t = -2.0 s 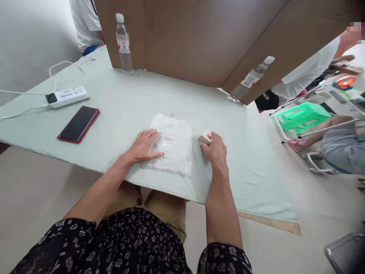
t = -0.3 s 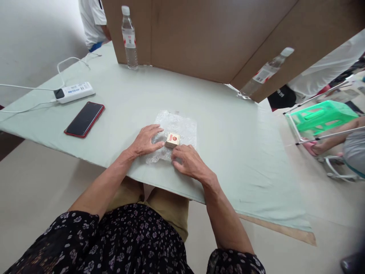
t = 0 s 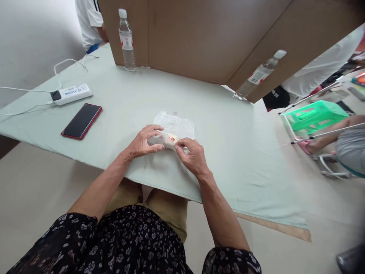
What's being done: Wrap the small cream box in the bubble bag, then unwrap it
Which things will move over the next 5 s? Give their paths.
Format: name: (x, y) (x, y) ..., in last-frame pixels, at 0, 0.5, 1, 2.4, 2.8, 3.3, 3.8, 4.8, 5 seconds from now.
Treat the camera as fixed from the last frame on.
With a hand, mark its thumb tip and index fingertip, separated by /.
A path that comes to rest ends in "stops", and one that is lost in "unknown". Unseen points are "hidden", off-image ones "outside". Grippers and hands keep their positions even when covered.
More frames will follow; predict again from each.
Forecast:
left hand: (164, 148)/(163, 139) (167, 138)/(161, 140) (165, 137)/(159, 141) (154, 139)/(145, 140) (160, 139)/(152, 142) (159, 137)/(154, 129) (162, 135)/(162, 135) (168, 138)/(168, 140) (163, 141)/(172, 142)
right hand: (177, 146)/(175, 147) (176, 137)/(177, 138) (183, 135)/(187, 133) (169, 145)/(170, 134) (169, 145)/(167, 138) (169, 147)/(165, 138) (169, 145)/(166, 138) (171, 147)/(168, 141) (171, 148)/(169, 143)

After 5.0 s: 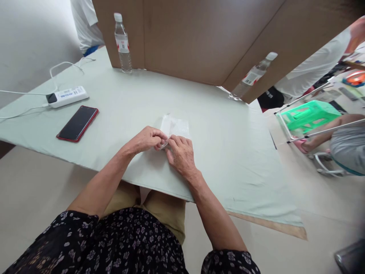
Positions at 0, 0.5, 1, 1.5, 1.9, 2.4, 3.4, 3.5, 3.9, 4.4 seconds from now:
left hand: (159, 142)/(168, 143) (165, 143)/(169, 142) stops
right hand: (168, 149)/(165, 144) (171, 147)/(167, 145) (184, 139)/(182, 137) (183, 139)/(187, 136) (185, 141)/(187, 144) (184, 138)/(193, 127) (182, 142)/(188, 149) (180, 142)/(184, 149) (175, 141)/(174, 145) (171, 142)/(168, 144)

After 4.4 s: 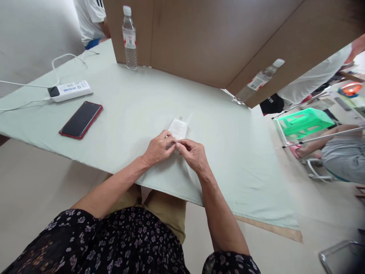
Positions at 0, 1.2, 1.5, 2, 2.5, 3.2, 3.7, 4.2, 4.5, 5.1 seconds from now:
clear bubble bag: (178, 132) (174, 137) (176, 137) (175, 146) (172, 149) (177, 149) (177, 144) stops
left hand: (174, 144)/(175, 143) (172, 145)/(178, 138) (173, 144)/(174, 138) (172, 146)/(174, 135) (172, 147)/(173, 140) (180, 154)/(177, 141) (179, 150)/(176, 143) (177, 152)/(177, 143) stops
right hand: (178, 143)/(174, 145) (176, 132)/(178, 134) (176, 134)/(175, 135) (175, 153)/(171, 138) (174, 151)/(171, 142) (183, 147)/(179, 146) (184, 143)/(181, 146) (192, 139)/(191, 136) (180, 147)/(179, 140) (175, 153)/(177, 138)

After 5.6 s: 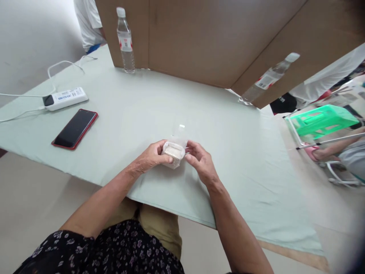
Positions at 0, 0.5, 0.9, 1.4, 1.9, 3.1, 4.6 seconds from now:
left hand: (175, 160)/(176, 148) (174, 159)/(175, 154) (174, 162)/(174, 157) (172, 161)/(174, 157) (172, 160)/(172, 158) (172, 156)/(174, 156) (168, 152)/(169, 150)
right hand: (186, 154)/(184, 141) (176, 159)/(176, 152) (178, 151)/(175, 150) (177, 152)/(174, 153) (179, 150)/(175, 153) (177, 147)/(177, 149) (165, 162)/(166, 155)

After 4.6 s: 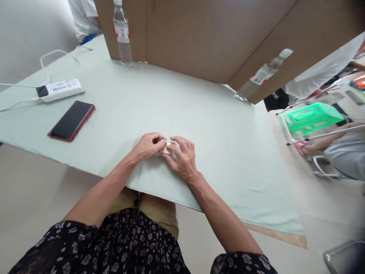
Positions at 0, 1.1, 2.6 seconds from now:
left hand: (166, 143)/(167, 142) (164, 139)/(165, 138) (164, 151)/(168, 129)
right hand: (164, 153)/(164, 147) (165, 155)/(168, 141) (167, 153)/(171, 137)

